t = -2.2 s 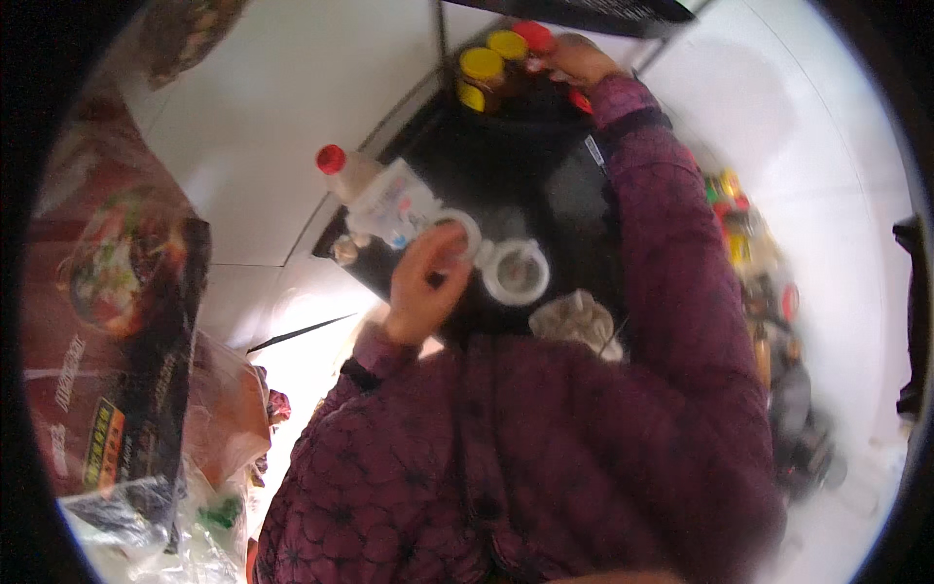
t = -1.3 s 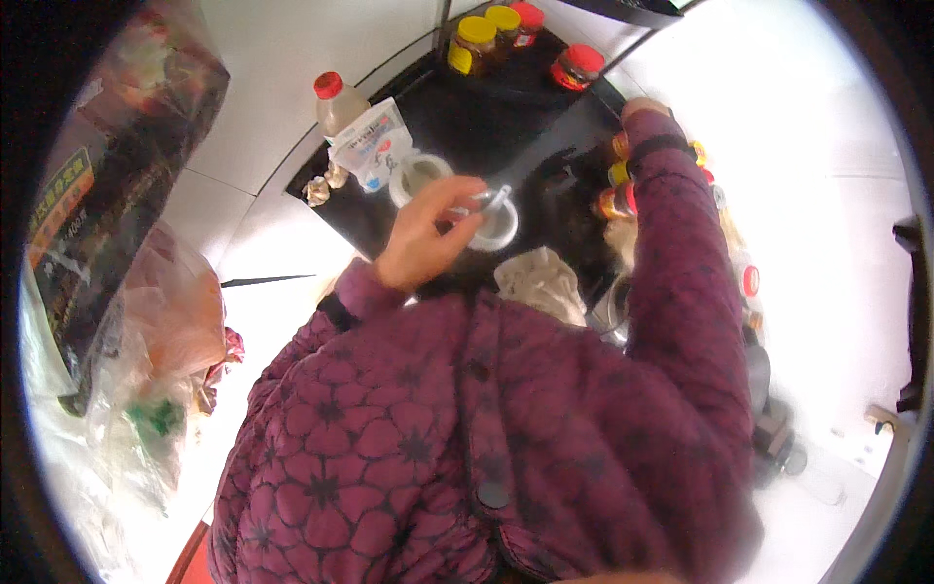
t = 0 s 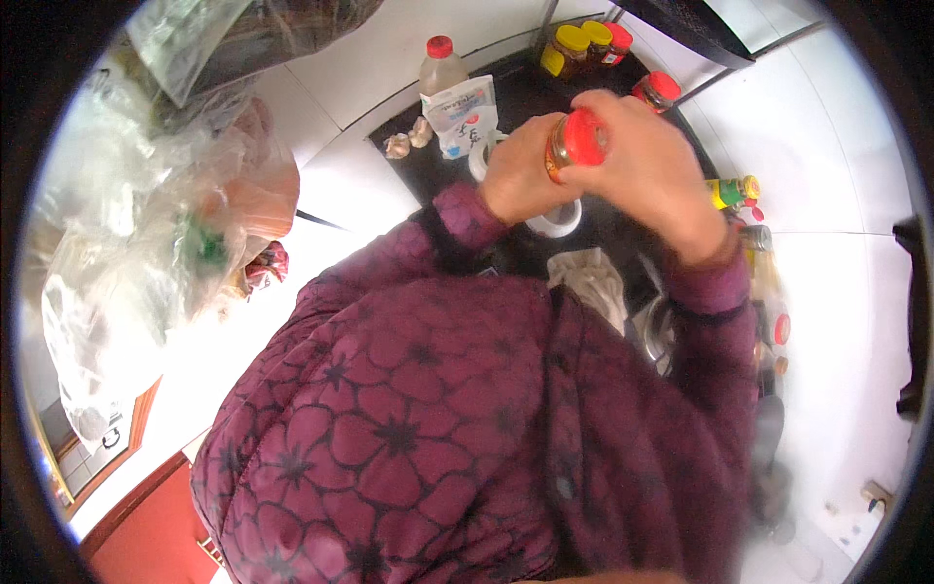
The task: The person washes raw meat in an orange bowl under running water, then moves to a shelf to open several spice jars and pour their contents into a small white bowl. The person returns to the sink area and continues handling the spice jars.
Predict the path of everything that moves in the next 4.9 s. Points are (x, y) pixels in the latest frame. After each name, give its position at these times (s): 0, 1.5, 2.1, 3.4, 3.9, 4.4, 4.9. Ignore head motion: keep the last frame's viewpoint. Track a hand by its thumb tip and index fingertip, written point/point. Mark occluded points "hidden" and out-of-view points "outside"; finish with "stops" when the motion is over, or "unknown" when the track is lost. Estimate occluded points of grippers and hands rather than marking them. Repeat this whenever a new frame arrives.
red-lidded jar with orange label: (575, 147) (578, 175) (583, 130) (646, 117) (642, 107) (642, 88) (656, 93)
crumpled white tissue: hidden (639, 169) hidden hidden (711, 141) hidden hidden
left hand: (587, 186)/(578, 122) (588, 222)/(607, 189) (619, 164)/(609, 113) (621, 148)/(616, 76) (632, 137)/(648, 129) (638, 119)/(633, 94) (646, 135)/(626, 63)
right hand: (575, 158)/(592, 97) (654, 117)/(626, 101) (619, 159)/(585, 145) (639, 133)/(651, 104) (756, 128)/(720, 100) (647, 136)/(679, 107) (657, 96)/(686, 58)

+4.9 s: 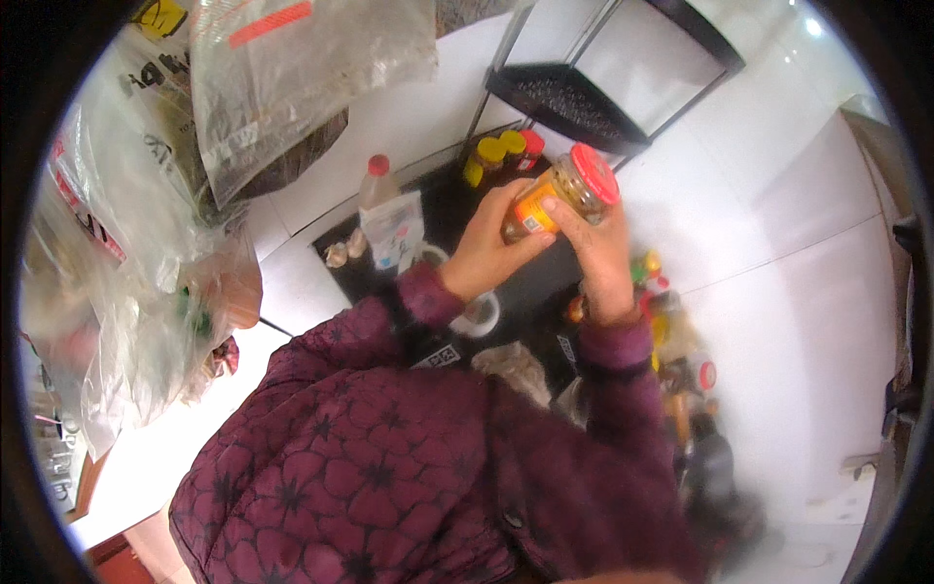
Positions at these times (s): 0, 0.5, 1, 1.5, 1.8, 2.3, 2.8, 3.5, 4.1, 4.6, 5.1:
red-lidded jar with orange label: (559, 196) (603, 72) (586, 69) hidden hidden hidden hidden hidden (572, 81) stops
dark sauce bottle with yellow cap and yellow-green label: (642, 269) (642, 269) (642, 269) (642, 269) (642, 269) (614, 278) (600, 255) (522, 255) (540, 310) (529, 328) (511, 265)
left hand: (546, 237)/(528, 176) (483, 266)/(480, 210) (429, 282)/(434, 248) (435, 275)/(440, 248) (471, 278)/(481, 261) (485, 295)/(496, 281) (483, 280)/(481, 251) (541, 292)/(529, 242) (530, 353)/(538, 295) (516, 359)/(530, 300) (534, 295)/(511, 241)
right hand: (550, 204)/(577, 163) (601, 62)/(618, 61) (580, 61)/(607, 71) (624, 83)/(629, 90) (690, 213)/(701, 202) (633, 257)/(647, 246) (623, 229)/(631, 217) (549, 212)/(594, 170) (679, 259)/(649, 201) (567, 258)/(529, 257) (527, 279)/(505, 264)

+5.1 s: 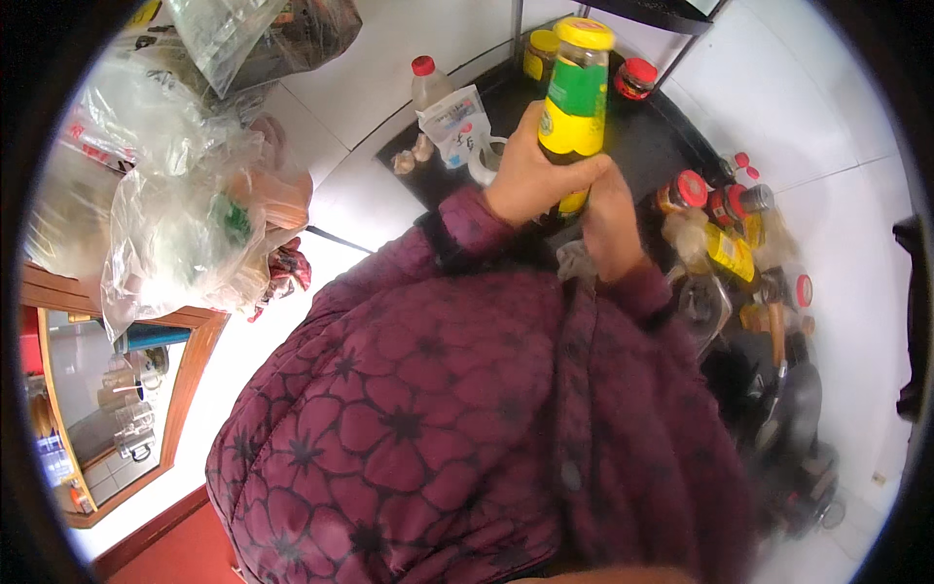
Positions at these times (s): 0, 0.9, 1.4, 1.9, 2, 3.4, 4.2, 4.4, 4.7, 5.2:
dark sauce bottle with yellow cap and yellow-green label: (571, 124) (625, 154) (618, 124) (643, 149) (643, 142) (544, 62) (506, 55) (508, 68) stops
left hand: (606, 164)/(573, 111) (639, 204)/(618, 146) (626, 175)/(585, 129) (611, 205)/(635, 195) (621, 206)/(633, 184) (517, 181)/(515, 154) (473, 187)/(476, 178) (480, 181)/(484, 173) (505, 181)/(512, 173) (583, 204)/(591, 197)
right hand: (599, 152)/(574, 140) (694, 135)/(658, 113) (606, 112)/(619, 110) (694, 82)/(655, 73) (697, 87)/(654, 75) (551, 17)/(561, 15) (489, 32)/(514, 19) (498, 36)/(524, 20) (662, 135)/(668, 114) (674, 198)/(692, 179)

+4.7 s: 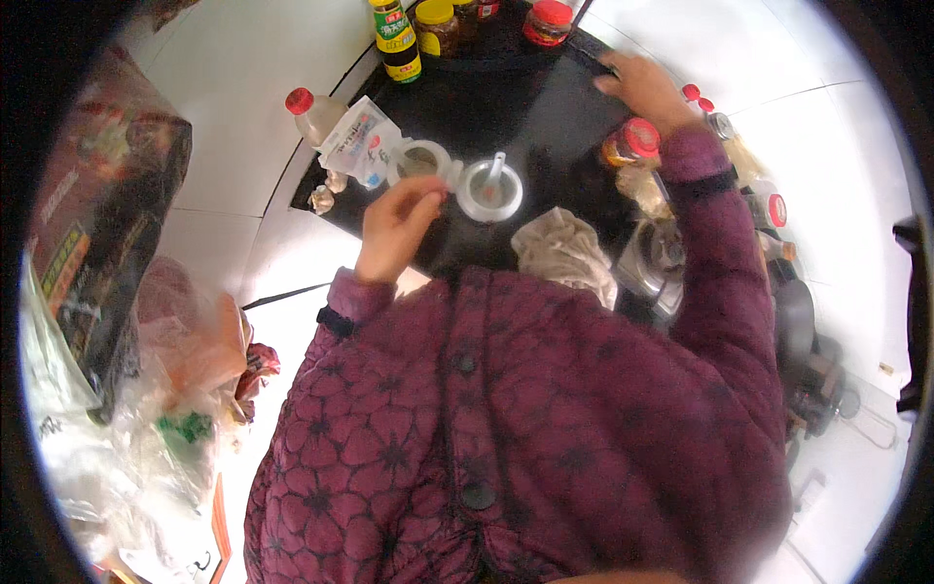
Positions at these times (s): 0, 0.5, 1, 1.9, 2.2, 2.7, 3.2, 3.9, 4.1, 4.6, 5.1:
red-lidded jar of dark paste with yellow label: (629, 145) (623, 148) (593, 179) (556, 218) (551, 227) (538, 234) (554, 247) (539, 230) (542, 236) (541, 247) (539, 249)
crumpled white tissue: hidden hidden (644, 146) (653, 162) (658, 170) (574, 235) (594, 190) (649, 186) (663, 185) (622, 189) (592, 176)
left hand: (433, 197)/(438, 184) (528, 200)/(535, 187) (594, 205)/(571, 135) (567, 248)/(545, 182) (566, 252)/(549, 181) (563, 268)/(557, 197) (566, 271)/(561, 208) (554, 264)/(540, 191) (556, 266)/(546, 198) (549, 268)/(543, 203) (554, 278)/(546, 213)
right hand: (595, 82)/(597, 55) (622, 146)/(637, 118) (612, 164)/(620, 115) (572, 132)/(547, 122) (684, 151)/(604, 90) (579, 256)/(579, 209) (563, 197)/(590, 176) (576, 210)/(593, 201) (653, 196)/(664, 195) (585, 164)/(613, 159) (551, 175)/(575, 170)

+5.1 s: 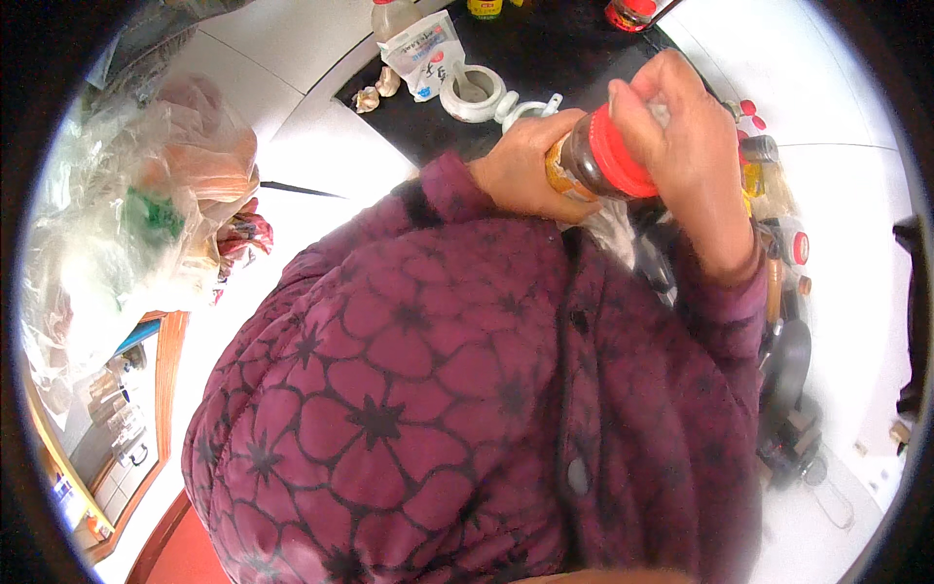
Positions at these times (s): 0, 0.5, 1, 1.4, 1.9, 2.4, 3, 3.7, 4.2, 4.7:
red-lidded jar of dark paste with yellow label: (595, 158) (594, 141) (593, 182) (617, 275) (621, 362) (611, 418) (605, 472) (515, 582) outside outside
crumpled white tissue: (657, 114) (657, 171) (666, 195) (646, 331) (632, 419) (673, 407) (561, 531) (495, 581) outside outside
left hand: (593, 209)/(602, 142) (596, 196)/(600, 130) (585, 236)/(600, 157) (579, 325)/(629, 273) (600, 376)/(637, 341) (590, 407)/(631, 397) (572, 473)/(610, 477) (497, 575)/(514, 583) outside outside
right hand: (620, 99)/(642, 106) (620, 141)/(645, 139) (672, 195)/(659, 183) (668, 337)/(663, 314) (613, 420)/(634, 429) (681, 408)/(674, 407) (601, 485)/(618, 474) outside outside outside

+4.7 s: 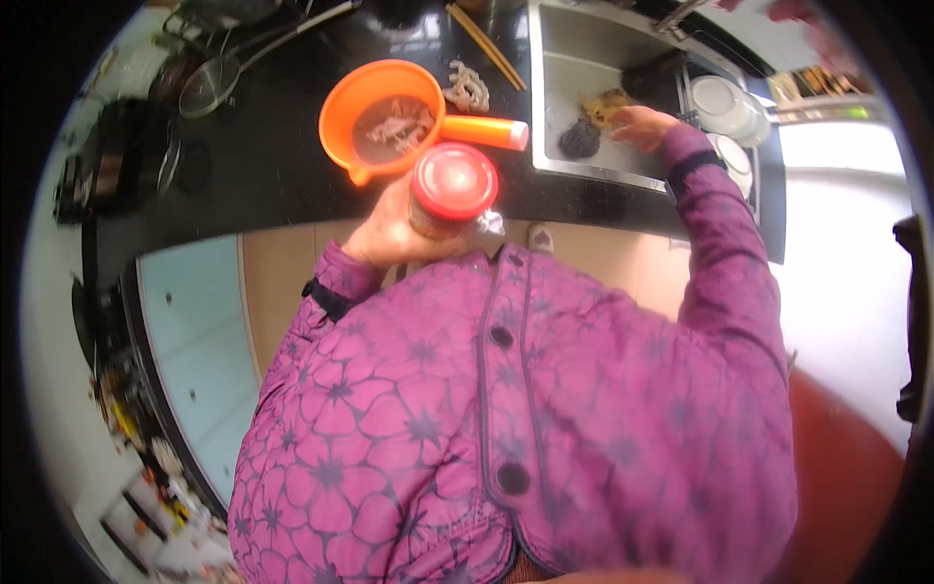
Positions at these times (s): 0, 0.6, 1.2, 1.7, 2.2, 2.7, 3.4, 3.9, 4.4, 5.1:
red-lidded jar of dark paste with yellow label: (450, 190) (556, 182) (614, 146) (608, 151) (627, 149) (617, 152) (623, 135) (646, 165) (630, 140) (649, 154)
crumpled white tissue: (490, 223) (596, 203) hidden hidden hidden hidden hidden hidden hidden hidden
dark scouring cloth: (579, 140) (563, 110) (660, 118) (649, 129) (679, 119) (665, 126) (686, 128) (680, 115) (699, 138) (648, 96)
left hand: (461, 250)/(469, 181) (584, 230)/(560, 165) (618, 179)/(605, 138) (620, 179)/(606, 137) (624, 179)/(612, 133) (627, 176)/(615, 132) (627, 165)/(614, 118) (654, 176)/(642, 136) (635, 168)/(627, 124) (651, 172)/(644, 127)
right hand: (613, 142)/(608, 125) (555, 112)/(555, 88) (628, 99)/(639, 94) (629, 102)/(644, 101) (642, 84)/(653, 89) (646, 94)/(661, 96) (666, 109)/(674, 107) (656, 104)/(673, 97) (676, 110)/(687, 110) (635, 84)/(644, 74)

